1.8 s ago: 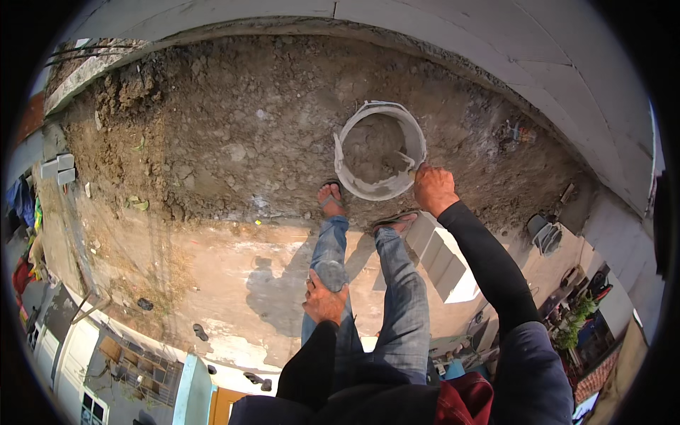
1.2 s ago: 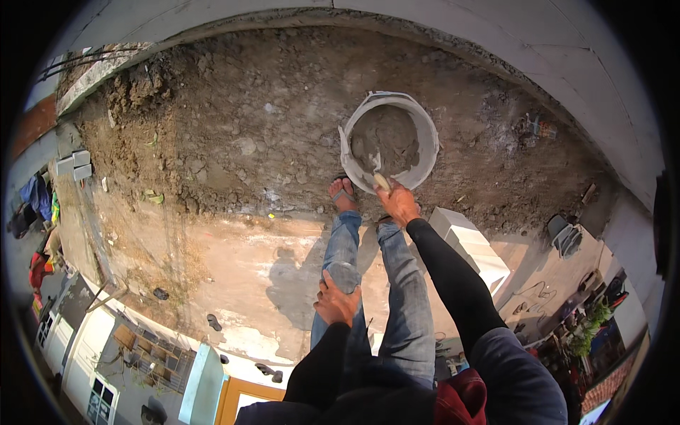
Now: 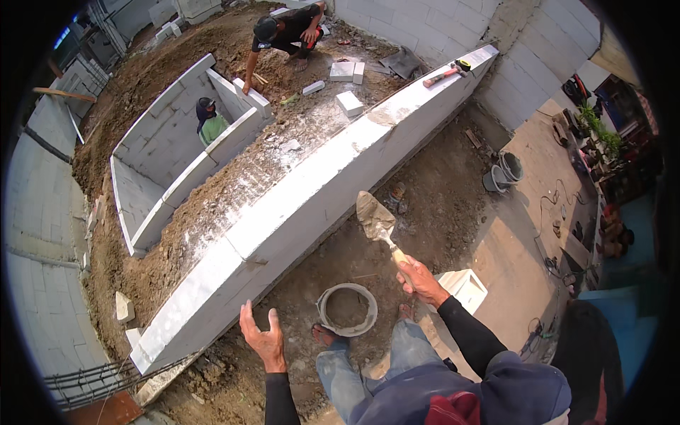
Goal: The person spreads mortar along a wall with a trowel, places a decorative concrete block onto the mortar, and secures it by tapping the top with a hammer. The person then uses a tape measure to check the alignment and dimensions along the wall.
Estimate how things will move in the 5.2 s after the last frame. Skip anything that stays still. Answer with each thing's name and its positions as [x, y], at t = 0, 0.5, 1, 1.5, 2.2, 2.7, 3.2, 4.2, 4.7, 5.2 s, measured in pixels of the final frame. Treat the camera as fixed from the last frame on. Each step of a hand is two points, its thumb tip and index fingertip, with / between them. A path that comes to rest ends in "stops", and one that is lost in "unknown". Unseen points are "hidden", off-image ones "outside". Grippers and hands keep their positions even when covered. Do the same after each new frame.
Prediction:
masonry trowel with wooden handle: [381, 228] [381, 180] [385, 174] [375, 186] [416, 146] [434, 136] [415, 148] [409, 125] [401, 126] [400, 151]
left hand: [272, 312]/[248, 301] [250, 211]/[231, 208] [254, 216]/[243, 216] [258, 220]/[248, 220] [259, 215]/[250, 218] [261, 215]/[253, 218] [261, 217]/[252, 218] [257, 222]/[249, 224] [260, 213]/[254, 216] [255, 214]/[248, 219]
right hand: [401, 261]/[392, 261] [402, 209]/[389, 211] [397, 203]/[389, 200] [388, 212]/[393, 192] [432, 157]/[431, 165] [444, 150]/[447, 162] [438, 147]/[446, 146] [433, 133]/[440, 134] [413, 143]/[422, 141] [411, 170]/[418, 175]

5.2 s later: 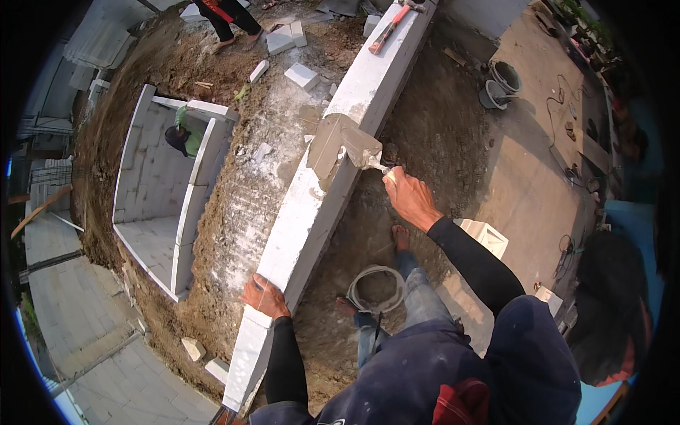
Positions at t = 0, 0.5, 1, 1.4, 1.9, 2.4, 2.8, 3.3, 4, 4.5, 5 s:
masonry trowel with wooden handle: [369, 156] [370, 153] [369, 170] [367, 136] [336, 185] [333, 197] [329, 236] [331, 178] [307, 204] [336, 176] [356, 152]
right hand: [388, 181]/[398, 179] [388, 174]/[401, 172] [392, 187]/[405, 185] [386, 156]/[398, 153] [358, 192]/[372, 191] [353, 200]/[355, 211] [355, 254]/[366, 245] [353, 184]/[367, 183] [325, 210]/[339, 203] [358, 184]/[367, 175] [370, 172]/[379, 171]

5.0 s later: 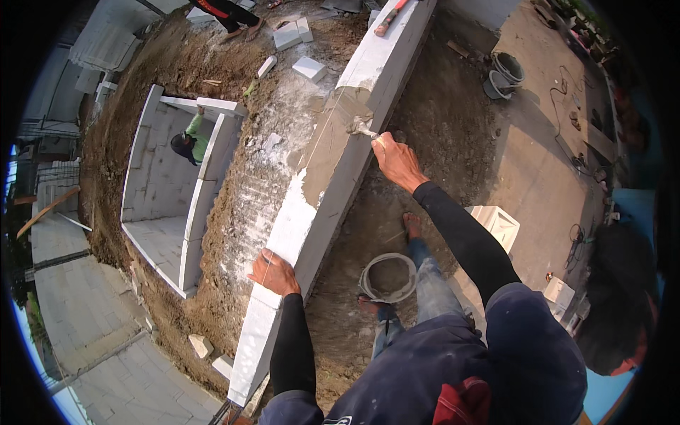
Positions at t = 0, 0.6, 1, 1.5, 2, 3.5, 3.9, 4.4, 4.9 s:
masonry trowel with wooden handle: [360, 126] [369, 125] [370, 127] [348, 153] [329, 151] [324, 187] [384, 213] [398, 282] [387, 291]
left hand: [266, 250]/[265, 253] [263, 252]/[262, 256] [264, 252]/[264, 256] [263, 255]/[262, 257] [268, 253]/[267, 254] [267, 252]/[266, 254] [265, 252]/[264, 252] [252, 257]/[240, 253] [266, 260]/[241, 250]
right hand: [375, 144]/[384, 144] [390, 142]/[403, 139] [386, 147]/[397, 149] [370, 161]/[383, 161] [346, 159]/[360, 158] [347, 208]/[352, 200] [399, 245]/[401, 231] [401, 290]/[403, 293] [390, 300]/[393, 299]

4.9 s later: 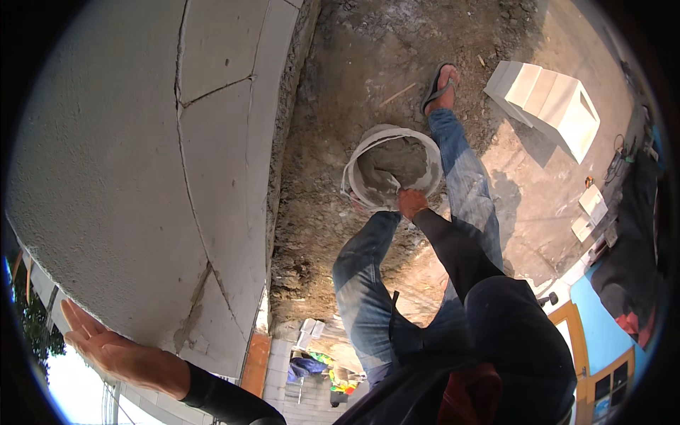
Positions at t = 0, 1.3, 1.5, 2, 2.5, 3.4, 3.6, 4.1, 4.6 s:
masonry trowel with wooden handle: [391, 182] hidden hidden hidden hidden [44, 159] [61, 236] hidden hidden
left hand: [78, 350]/[68, 302] [122, 244]/[115, 243] [122, 236]/[116, 236] [124, 240]/[118, 237] [117, 250]/[118, 241] [118, 246]/[114, 239] [117, 248]/[114, 239] [107, 259]/[109, 246] [115, 265]/[113, 253]

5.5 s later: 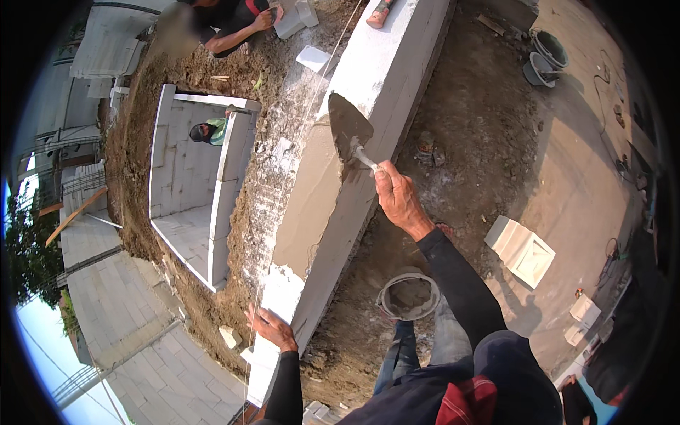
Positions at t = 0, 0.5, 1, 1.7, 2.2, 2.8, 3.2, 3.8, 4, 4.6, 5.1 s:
masonry trowel with wooden handle: [355, 141] [390, 207] [381, 164] [340, 222] [315, 237] [337, 157] [344, 76] [289, 248] [309, 241] [353, 291] [358, 162]
left hand: [262, 310]/[251, 303] [268, 306]/[257, 300] [273, 301]/[261, 296] [275, 299]/[261, 294] [280, 296]/[266, 292] [283, 281]/[265, 279] unknown
right hand: [378, 172]/[378, 174] [408, 242]/[412, 238] [413, 176]/[429, 176] [361, 221]/[383, 228] [337, 238]/[359, 241] [404, 182]/[402, 157] [364, 58]/[357, 56] [326, 232]/[310, 224] [352, 255]/[348, 238] [390, 305]/[393, 296] [387, 175]/[404, 174]

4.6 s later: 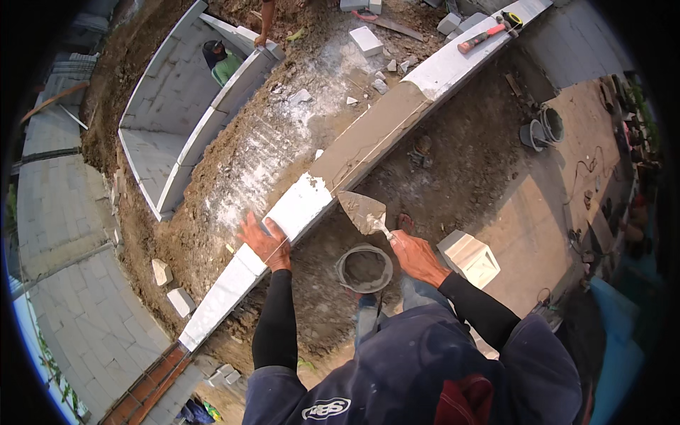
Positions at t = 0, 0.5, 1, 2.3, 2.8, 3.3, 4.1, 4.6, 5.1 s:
masonry trowel with wooden handle: [371, 219] [425, 120] [336, 246] [377, 280] stops
white decorative concrete block: [477, 265] [477, 265] [477, 265] [477, 265] [496, 274] [500, 290] [483, 350] [440, 382] [422, 377]
left hand: [268, 220]/[250, 212] [265, 220]/[248, 213] [260, 219]/[244, 211] [371, 361]/[344, 349] [378, 358]/[351, 346] [434, 320]/[413, 309] [470, 380]/[451, 341] [424, 405]/[403, 375] outside/[376, 399]
right hand: [394, 241]/[395, 237] [435, 138]/[440, 145] [352, 263]/[357, 266] [383, 283]/[388, 279] [482, 259]/[487, 249] [484, 282]/[486, 282] [494, 324]/[471, 300] [468, 369]/[450, 330] [486, 423]/[477, 392]

